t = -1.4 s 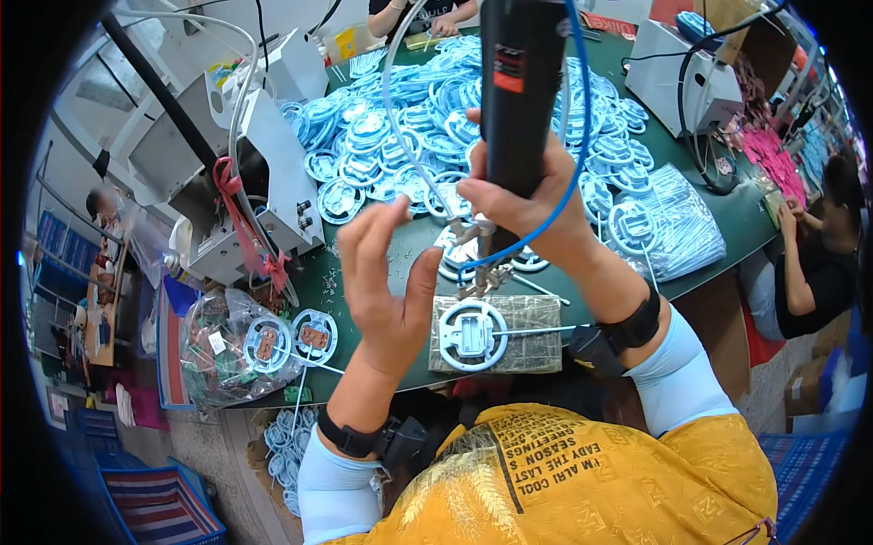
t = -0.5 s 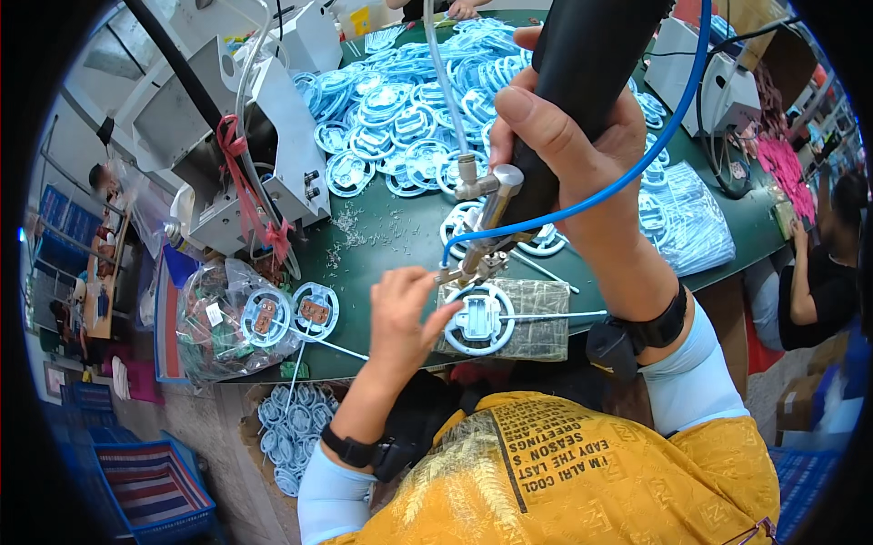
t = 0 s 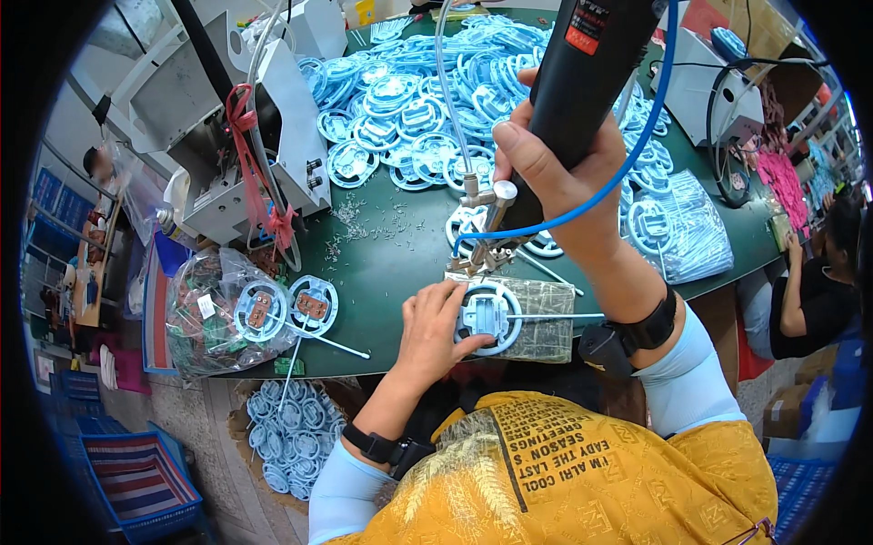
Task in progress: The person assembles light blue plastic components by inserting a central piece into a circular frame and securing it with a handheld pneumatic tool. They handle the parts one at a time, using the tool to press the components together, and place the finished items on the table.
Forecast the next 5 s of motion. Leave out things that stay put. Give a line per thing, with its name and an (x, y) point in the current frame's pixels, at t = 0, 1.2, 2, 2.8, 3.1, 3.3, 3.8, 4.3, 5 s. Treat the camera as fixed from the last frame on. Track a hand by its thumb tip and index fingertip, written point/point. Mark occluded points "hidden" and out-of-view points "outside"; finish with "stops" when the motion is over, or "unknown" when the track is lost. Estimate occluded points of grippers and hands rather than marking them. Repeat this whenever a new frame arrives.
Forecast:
black pneumatic screwdriver with blue hose: (567, 109) (499, 98) (487, 101) (431, 80) (643, 107) (680, 129) (660, 126) (628, 69) (628, 69)
assembled light blue ring with stick: (487, 317) (502, 311) (502, 311) (484, 318) (477, 322) (480, 340) (480, 352) (549, 314) (680, 183)
left hand: (481, 339)/(462, 287) (394, 264)/(351, 232) (435, 110)/(341, 13) (475, 348)/(463, 299) (458, 351)/(459, 324) (456, 356)/(464, 355) (455, 360)/(460, 367) (495, 361)/(491, 327) (433, 334)/(431, 314)
right hand: (501, 132)/(519, 80) (443, 163)/(466, 107) (431, 163)/(459, 110) (408, 161)/(438, 113) (581, 81)/(599, 38) (636, 111)/(652, 72) (611, 133)/(632, 96) (584, 314)/(582, 295) (678, 253)/(685, 230)

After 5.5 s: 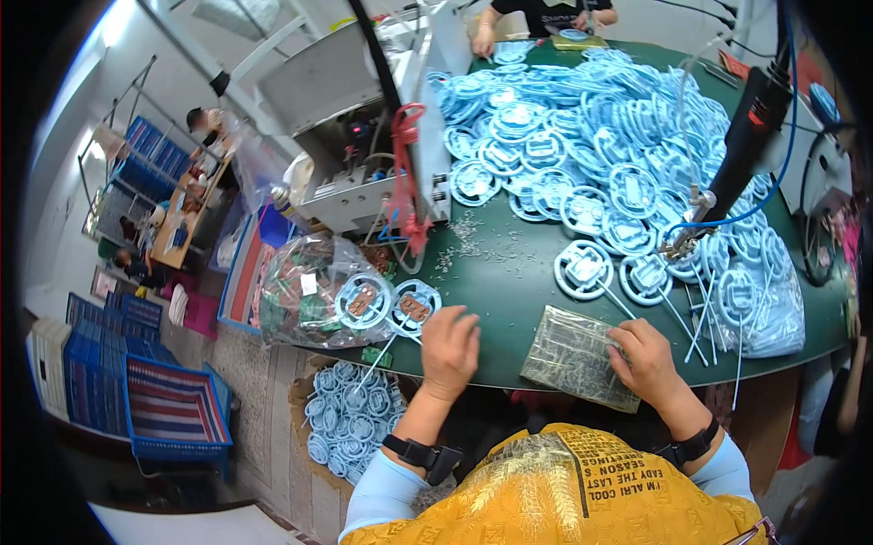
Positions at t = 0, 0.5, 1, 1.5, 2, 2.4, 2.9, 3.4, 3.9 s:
light blue ring frame with circuit board and stick: (415, 307) (417, 302) (529, 263) (573, 335) (572, 342) (584, 375) (567, 354) stops
light blue round plastic cover: hidden hidden hidden hidden (569, 188) (650, 273) (600, 352) (574, 349) (575, 351)
left hand: (472, 333)/(471, 319) (437, 325)/(426, 311) (532, 285)/(522, 285) (550, 356)/(547, 335) (558, 339)/(541, 320) (558, 372)/(560, 358) (549, 351)/(548, 339) (545, 347)/(552, 336) (545, 347)/(556, 335)
right hand: (614, 352)/(614, 337) (543, 369)/(548, 350) (550, 320)/(565, 271) (605, 289)/(609, 274) (589, 199)/(595, 194) (665, 305)/(668, 303) (600, 386)/(591, 321) (573, 389)/(584, 313) (576, 391)/(579, 316)

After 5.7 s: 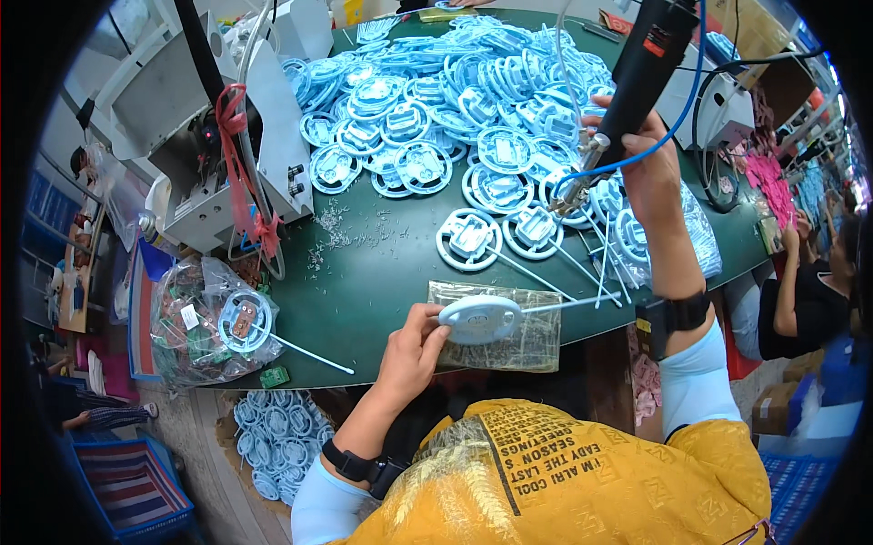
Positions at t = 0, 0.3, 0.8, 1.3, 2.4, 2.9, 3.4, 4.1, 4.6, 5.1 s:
black pneumatic screwdriver with blue hose: (636, 89) (614, 96) (537, 119) (501, 117) (484, 162) (484, 162) (458, 180) (570, 206) (597, 225) (597, 241)
left hand: (446, 329)/(442, 312) (438, 338)/(444, 326) (460, 348)/(451, 310) (462, 349)/(451, 310) (458, 340)/(439, 308) (461, 349)/(424, 294) (465, 354)/(428, 295) (475, 356)/(457, 309) (479, 364)/(467, 314) (477, 368)/(465, 312)
right hand: (629, 135)/(621, 100) (589, 110)/(574, 62) (483, 135)/(478, 72) (448, 142)/(447, 92) (424, 174)/(416, 91) (431, 191)/(425, 118) (398, 229)/(395, 170) (501, 238)/(496, 135) (529, 255)/(530, 163) (518, 277)/(526, 200)

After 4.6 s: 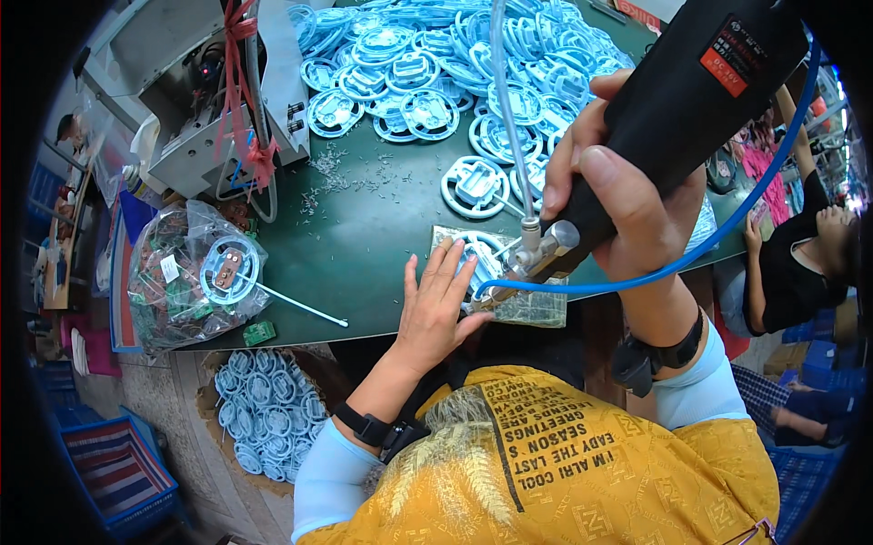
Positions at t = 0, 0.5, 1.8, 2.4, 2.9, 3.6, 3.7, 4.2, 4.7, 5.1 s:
black pneumatic screwdriver with blue hose: (652, 136) (652, 155) (646, 102) (706, 114) (637, 79) (647, 70) (697, 82) (676, 111) (684, 139) (692, 93)
left hand: (482, 318)/(473, 261) (479, 322)/(471, 259) (486, 302)/(479, 245) (477, 302)/(477, 244) (471, 307)/(465, 255) (478, 311)/(473, 247) (485, 310)/(484, 247) (497, 307)/(513, 284) (497, 309)/(514, 283) (478, 304)/(486, 252)
right hand: (589, 155)/(584, 73) (569, 185)/(578, 109) (581, 109)/(587, 52) (630, 120)/(634, 51) (555, 91)/(573, 37) (572, 82)/(592, 36) (623, 61)/(633, 21) (598, 121)/(610, 66) (587, 157)/(613, 100) (642, 60)/(660, 29)

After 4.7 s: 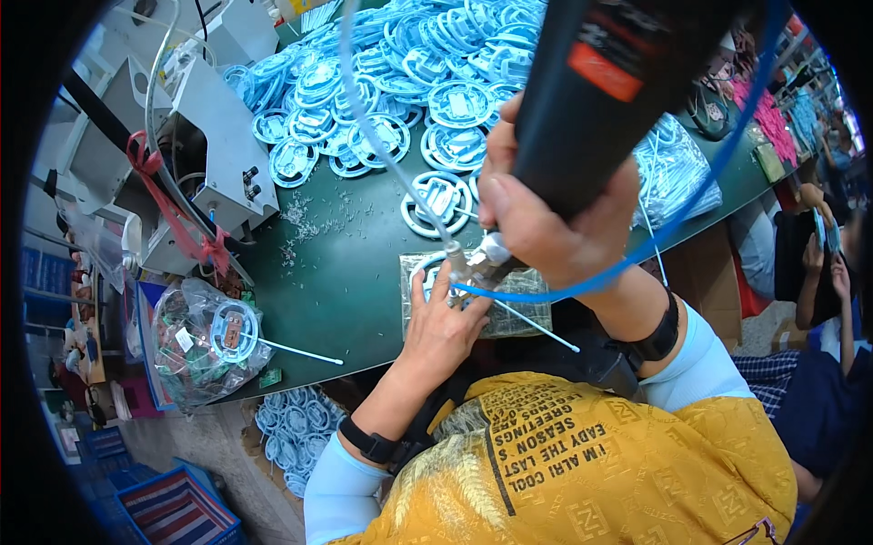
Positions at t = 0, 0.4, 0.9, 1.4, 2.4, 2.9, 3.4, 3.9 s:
black pneumatic screwdriver with blue hose: (580, 129) (598, 50) outside stops
light blue ring frame with circuit board and stick: (445, 283) (447, 288) (397, 294) (385, 271) (418, 234) (428, 262) (427, 285) (420, 289)
light blue round plastic cover: hidden hidden (397, 289) (388, 268) (418, 231) (428, 265) (427, 285) (420, 285)
left hand: (481, 322)/(492, 294) (459, 322)/(452, 271) (402, 313)/(378, 297) (380, 290)/(376, 270) (396, 275)/(402, 263) (402, 296)/(402, 278) (408, 304)/(405, 289) (384, 312)/(382, 295)
right hand: (485, 177)/(499, 96) (530, 28)/outside (606, 166)/(614, 150) (468, 281)/(478, 260) (459, 269)/(448, 249) (464, 280)/(450, 232) (447, 290)/(441, 266) (466, 291)/(453, 250)

